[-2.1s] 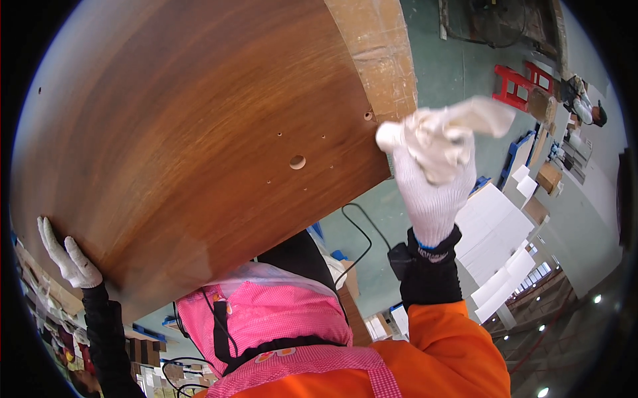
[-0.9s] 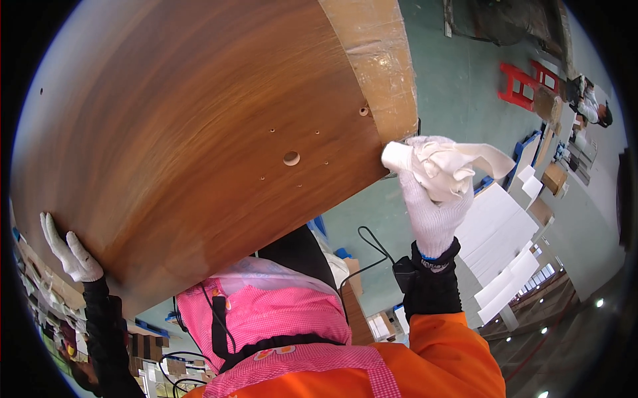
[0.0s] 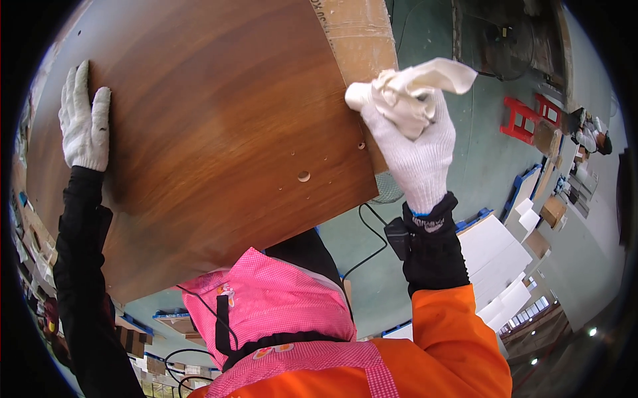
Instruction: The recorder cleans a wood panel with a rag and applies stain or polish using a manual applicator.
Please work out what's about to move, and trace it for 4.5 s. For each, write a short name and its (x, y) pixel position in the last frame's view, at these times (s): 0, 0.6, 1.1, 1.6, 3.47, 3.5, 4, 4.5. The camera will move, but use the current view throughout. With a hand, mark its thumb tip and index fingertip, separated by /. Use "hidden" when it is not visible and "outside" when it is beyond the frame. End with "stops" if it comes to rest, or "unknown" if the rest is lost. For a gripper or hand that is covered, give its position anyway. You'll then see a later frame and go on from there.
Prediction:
cream cloth stain applicator with dark tip: (407, 97) (407, 116) (381, 31) outside outside outside outside outside
left hand: (99, 92)/(82, 66) (103, 89)/(83, 64) (106, 94)/(85, 68) (108, 97)/(87, 69) (113, 101)/(89, 71) stops
right hand: (367, 114)/(393, 88) (366, 128)/(389, 102) (342, 48)/(368, 33) outside outside outside outside outside

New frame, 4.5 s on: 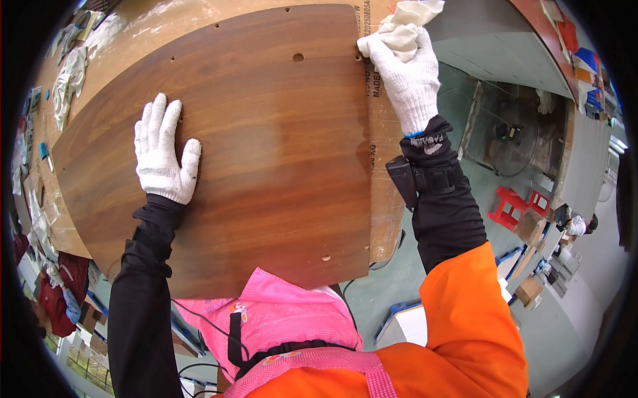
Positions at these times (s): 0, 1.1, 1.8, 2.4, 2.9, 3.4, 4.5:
cream cloth stain applicator with dark tip: (400, 33) (395, 1) (403, 40) (410, 55) (401, 8) outside outside
right hand: (372, 49)/(389, 37) (365, 13)/(383, 5) (373, 37)/(389, 29) (375, 61)/(392, 43) (371, 14)/(385, 9) outside outside

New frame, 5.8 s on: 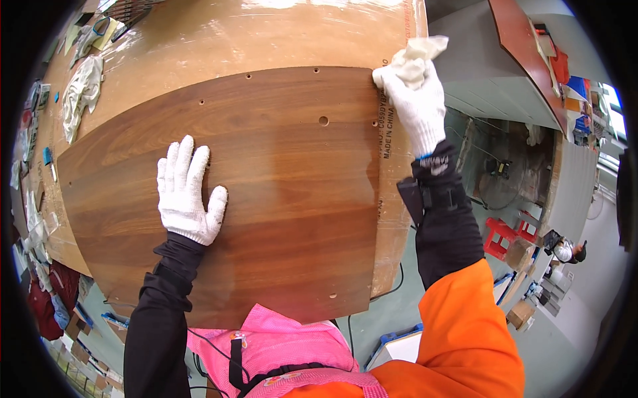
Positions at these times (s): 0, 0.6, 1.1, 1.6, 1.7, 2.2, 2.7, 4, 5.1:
cream cloth stain applicator with dark tip: (410, 65) (434, 182) (438, 190) (422, 195) (420, 195) (420, 202) (425, 195) (420, 197) (415, 200)
large white wiping rag: (82, 94) (82, 94) (83, 77) (327, 99) (326, 99) (279, 103) (155, 197) (296, 91) (331, 106)
left hand: (213, 188)/(202, 148) (228, 173)/(214, 145) (82, 70)/(83, 64) (318, 118)/(340, 90) (321, 110)/(345, 85) (247, 115)/(281, 90) (148, 207)/(144, 203) (279, 104)/(295, 76) (346, 97)/(337, 79)
right hand: (382, 79)/(396, 69) (443, 180)/(441, 171) (437, 194)/(442, 185) (422, 198)/(419, 188) (420, 200)/(414, 188) (418, 211)/(412, 187) (426, 205)/(434, 187) (412, 205)/(411, 209) (416, 210)/(406, 189)

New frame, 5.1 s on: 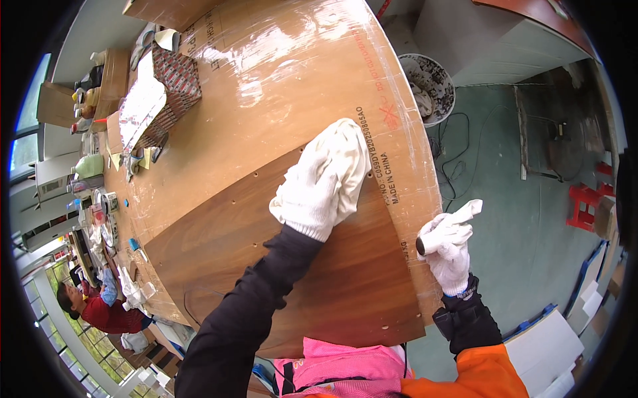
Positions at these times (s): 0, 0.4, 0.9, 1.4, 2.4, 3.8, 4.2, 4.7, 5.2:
cream cloth stain applicator with dark tip: (445, 230) (445, 230) (452, 216) (332, 82) (321, 91) (224, 151) (246, 136) (219, 153) (203, 158)
large white wiping rag: (337, 169) (385, 232) (294, 197) (199, 279) (195, 281) (197, 280) (196, 279) (198, 279) (205, 279)
left hand: (342, 159)/(334, 142) (381, 250)/(397, 237) (289, 215)/(293, 199) (202, 286)/(187, 271) (200, 290)/(184, 274) (203, 289)/(186, 273) (203, 291)/(187, 273) (205, 290)/(193, 274) (213, 291)/(205, 279)
right hand: (442, 243)/(437, 218) (442, 241)/(434, 224) (452, 219)/(445, 209) (325, 113)/(330, 96) (321, 121)/(324, 118) (235, 174)/(234, 157) (253, 161)/(248, 148) (232, 181)/(228, 177) (212, 182)/(216, 175)

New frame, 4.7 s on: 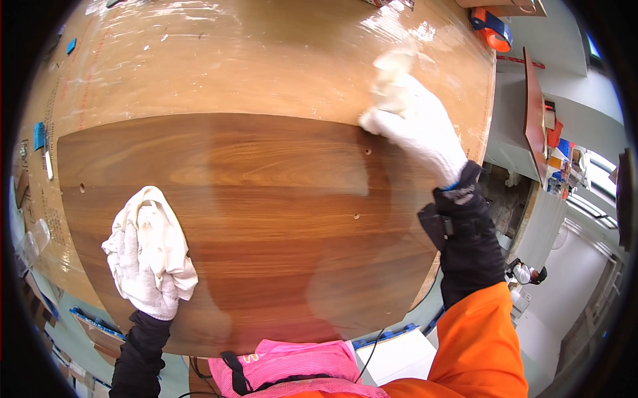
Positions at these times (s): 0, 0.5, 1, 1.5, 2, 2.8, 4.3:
cream cloth stain applicator with dark tip: (390, 88) (361, 69) (389, 89) (485, 140) (501, 327) (527, 124) (136, 71)
large white wiping rag: (153, 244) (159, 244) (162, 243) (152, 239) (152, 237) (87, 237) (91, 254)
left hand: (165, 266)/(143, 231) (171, 267)/(159, 242) (174, 267)/(164, 244) (155, 259)/(139, 228) (153, 248)/(142, 219) (88, 248)/(84, 233) (87, 268)/(86, 237)
right hand: (367, 126)/(369, 118) (341, 106)/(344, 100) (360, 118)/(365, 103) (473, 147)/(477, 143) (496, 327)/(492, 326) (494, 151)/(496, 122) (133, 116)/(144, 86)

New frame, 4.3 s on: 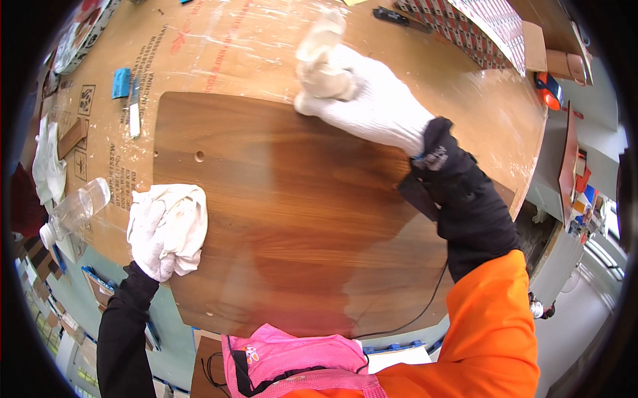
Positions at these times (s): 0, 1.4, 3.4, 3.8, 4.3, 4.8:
cream cloth stain applicator with dark tip: (321, 65) (169, 46) (363, 75) (410, 92) (529, 181) (406, 44)
large white wiping rag: (173, 226) (189, 218) (180, 222) (175, 221) (173, 220) (193, 218)
left hand: (167, 240)/(168, 206) (186, 245)/(181, 221) (181, 245)/(178, 219) (174, 248)/(173, 216) (170, 247)/(169, 210) (193, 242)/(190, 220)
right hand: (315, 107)/(322, 82) (172, 80)/(178, 60) (357, 112)/(365, 93) (394, 123)/(401, 102) (514, 182)/(517, 177) (433, 17)/(396, 20)

